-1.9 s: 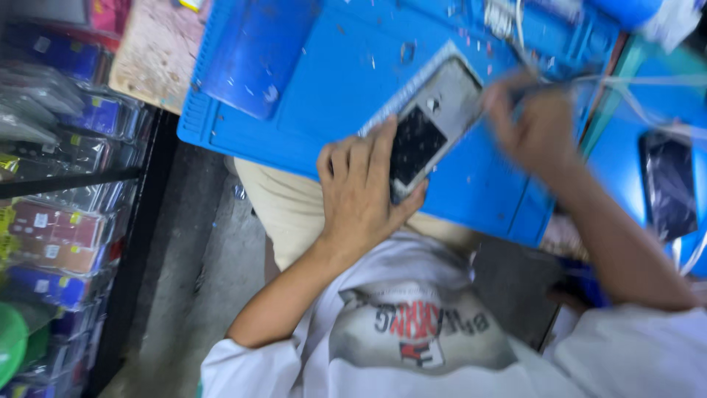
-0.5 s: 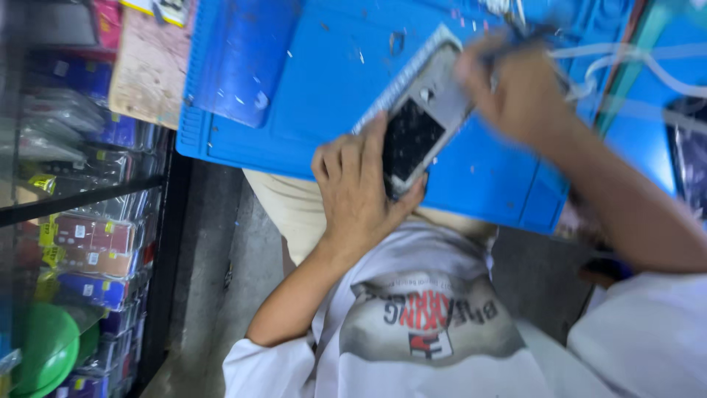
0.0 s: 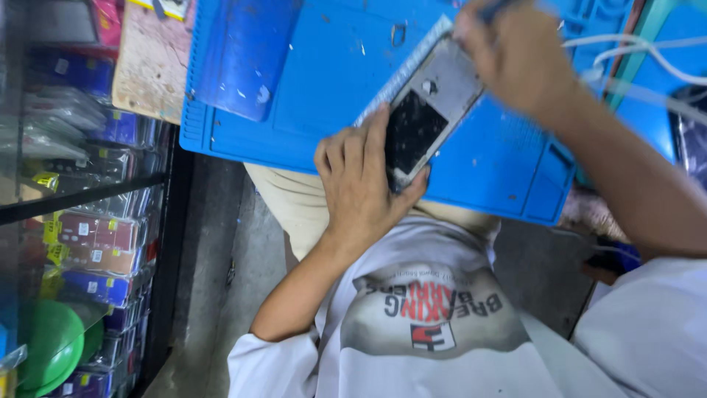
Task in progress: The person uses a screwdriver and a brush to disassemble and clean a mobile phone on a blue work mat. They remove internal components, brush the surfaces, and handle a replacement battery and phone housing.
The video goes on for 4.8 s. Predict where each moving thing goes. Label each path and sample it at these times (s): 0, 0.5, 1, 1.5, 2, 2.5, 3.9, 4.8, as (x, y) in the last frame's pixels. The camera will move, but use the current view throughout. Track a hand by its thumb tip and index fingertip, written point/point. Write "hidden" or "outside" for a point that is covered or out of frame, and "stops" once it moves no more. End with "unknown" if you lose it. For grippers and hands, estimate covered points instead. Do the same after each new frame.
opened phone housing with grey and black panel: (429, 111) (425, 106) (437, 105) (443, 106) (431, 104) (429, 92) (419, 102) (431, 84)
dark blue screwdriver-like pry tool: (492, 9) (486, 3) (521, 22) outside (494, 61) (473, 139) (491, 82) (424, 123)
left hand: (425, 176)/(380, 112) (424, 171)/(378, 105) (428, 168)/(391, 98) (432, 172)/(399, 96) (430, 165)/(384, 96) (416, 167)/(353, 107) (415, 171)/(348, 108) (417, 172)/(344, 105)
right hand: (449, 60)/(456, 70) (437, 59)/(444, 58) (487, 48)/(502, 44) (473, 19)/(487, 26) (470, 75)/(470, 68) (444, 128)/(451, 132) (448, 77)/(454, 89) (389, 129)/(396, 117)

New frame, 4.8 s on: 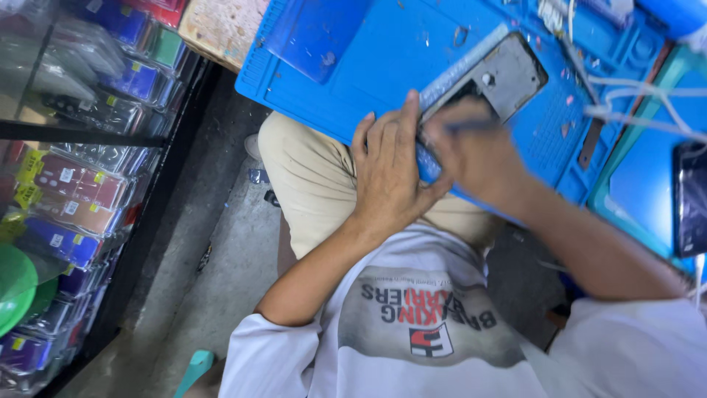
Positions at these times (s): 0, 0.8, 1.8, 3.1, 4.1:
opened phone housing with grey and black panel: (486, 91) (485, 97) (482, 95) (490, 121) (483, 95)
dark blue screwdriver-like pry tool: (470, 126) (474, 96) (488, 139) (521, 136) (547, 89)
left hand: (449, 174)/(406, 93) (450, 175)/(400, 93) (450, 170)/(408, 92) (461, 186)/(446, 123) (447, 173)/(412, 86)
right hand: (437, 126)/(442, 119) (431, 129)/(434, 123) (442, 153)/(447, 141) (476, 159)/(476, 151) (499, 112)/(500, 120)

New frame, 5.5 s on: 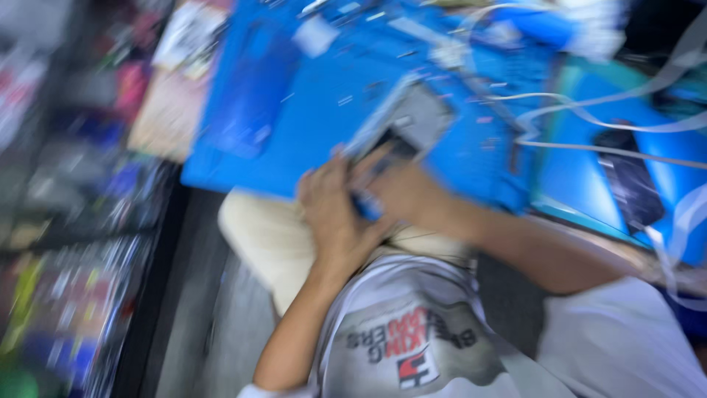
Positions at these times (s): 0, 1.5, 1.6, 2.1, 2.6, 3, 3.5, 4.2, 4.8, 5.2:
opened phone housing with grey and black panel: (402, 135) (387, 140) (385, 144) (394, 154) (389, 152) (392, 145) (386, 150) stops
dark blue screwdriver-like pry tool: (384, 161) (419, 149) (451, 83) (441, 104) (439, 122) (411, 174) (396, 174) (414, 105) (413, 132) (412, 151)
left hand: (393, 215)/(332, 155) (383, 206)/(315, 156) (383, 208)/(318, 159) (392, 212)/(350, 158) (395, 209)/(347, 158) (393, 209)/(341, 157) (388, 208)/(309, 161) (394, 204)/(344, 161) (393, 200)/(339, 160) (392, 202)/(340, 166)
right hand: (370, 172)/(370, 170) (399, 155)/(400, 155) (418, 120)/(418, 121) (418, 113)/(422, 107) (410, 116)/(410, 107) (387, 164)/(380, 153) (372, 172)/(368, 162) (420, 99)/(424, 97) unknown

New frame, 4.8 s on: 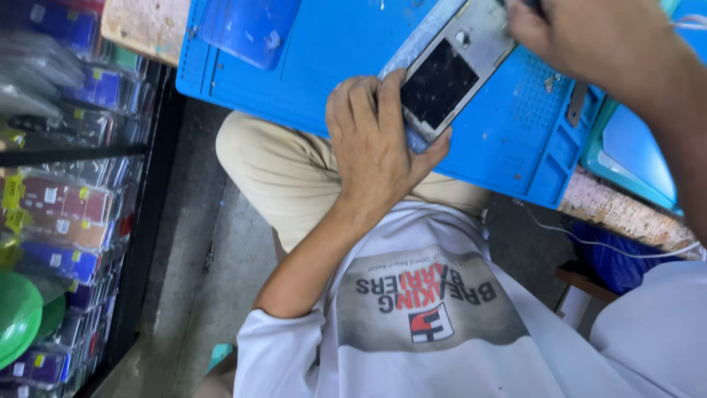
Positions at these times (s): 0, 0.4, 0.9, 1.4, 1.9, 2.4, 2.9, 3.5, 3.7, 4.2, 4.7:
opened phone housing with grey and black panel: (456, 61) (456, 68) (462, 66) (451, 69) (468, 60) (478, 62) (505, 73) (520, 3) outside (417, 28) (389, 68)
dark blue screwdriver-like pry tool: (512, 33) (504, 59) (495, 89) (534, 36) (485, 96) (509, 61) outside outside stops
bubble wrap pouch with black writing: (422, 39) (422, 39) (422, 39) (422, 39) (422, 39) (422, 39) (422, 39) (370, 99) (481, 72) stops
left hand: (445, 132)/(395, 66) (444, 135)/(395, 74) (444, 137)/(399, 78) (442, 139)/(394, 79) (443, 139)/(372, 64) (451, 141)/(371, 68) (466, 135)/(399, 40) (548, 0)/outside outside (444, 72)/outside (427, 127)/outside

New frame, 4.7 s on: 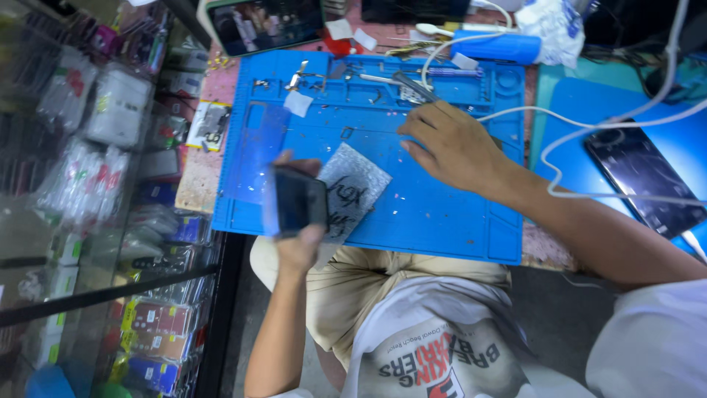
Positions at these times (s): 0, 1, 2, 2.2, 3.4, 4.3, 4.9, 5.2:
opened phone housing with grey and black panel: (298, 202) (320, 206) (348, 203) (347, 200) (378, 237) (378, 242) (383, 243) (381, 237)
red and white toothbrush: hidden hidden hidden hidden (427, 191) (456, 200) (401, 197) (389, 240)
left hand: (315, 228)/(286, 152) (271, 201)/(328, 164) (307, 181)/(360, 164) (309, 187)/(358, 161) (343, 220)/(390, 206) (341, 228)/(390, 211) (349, 232)/(391, 213) (347, 229)/(387, 216)
right hand: (409, 145)/(407, 132) (431, 21)/(439, 17) (432, 45)/(455, 25) unknown

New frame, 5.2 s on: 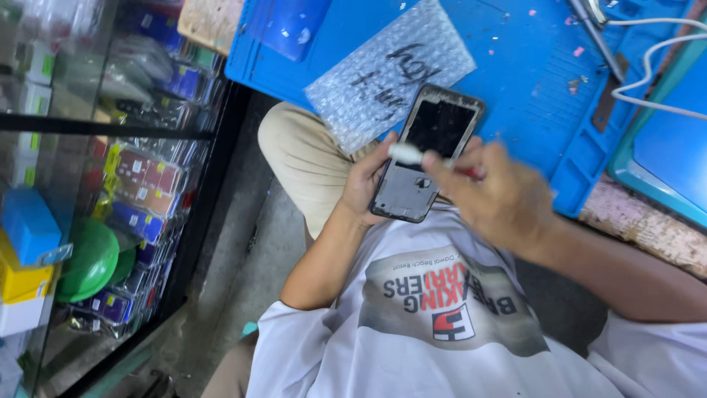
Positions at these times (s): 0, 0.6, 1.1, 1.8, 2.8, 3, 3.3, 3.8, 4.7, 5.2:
opened phone housing with grey and black panel: (426, 155) (435, 153) (397, 119) (398, 96) (380, 132) (356, 111) (354, 84) (399, 58) (427, 116) (454, 36)
red and white toothbrush: (436, 163) (424, 223) (421, 220) (415, 191) (433, 137) (457, 127) (551, 53) (506, 95) outside (566, 7)
left hand: (388, 133)/(442, 132) (385, 131)/(451, 115) (346, 111)/(407, 76) (354, 94)/(388, 46) (377, 197)/(341, 85) (332, 166)/(334, 69) (300, 98)/(350, 34) (343, 65)/(406, 8) (372, 86)/(441, 77) (425, 46)/outside
right hand: (457, 181)/(430, 165) (436, 237)/(424, 228) (419, 217)/(414, 192) (402, 202)/(404, 189) (422, 147)/(429, 132) (439, 131)/(449, 121) (525, 91)/(542, 84) (499, 131)/(508, 129) outside (500, 98)/(495, 50)

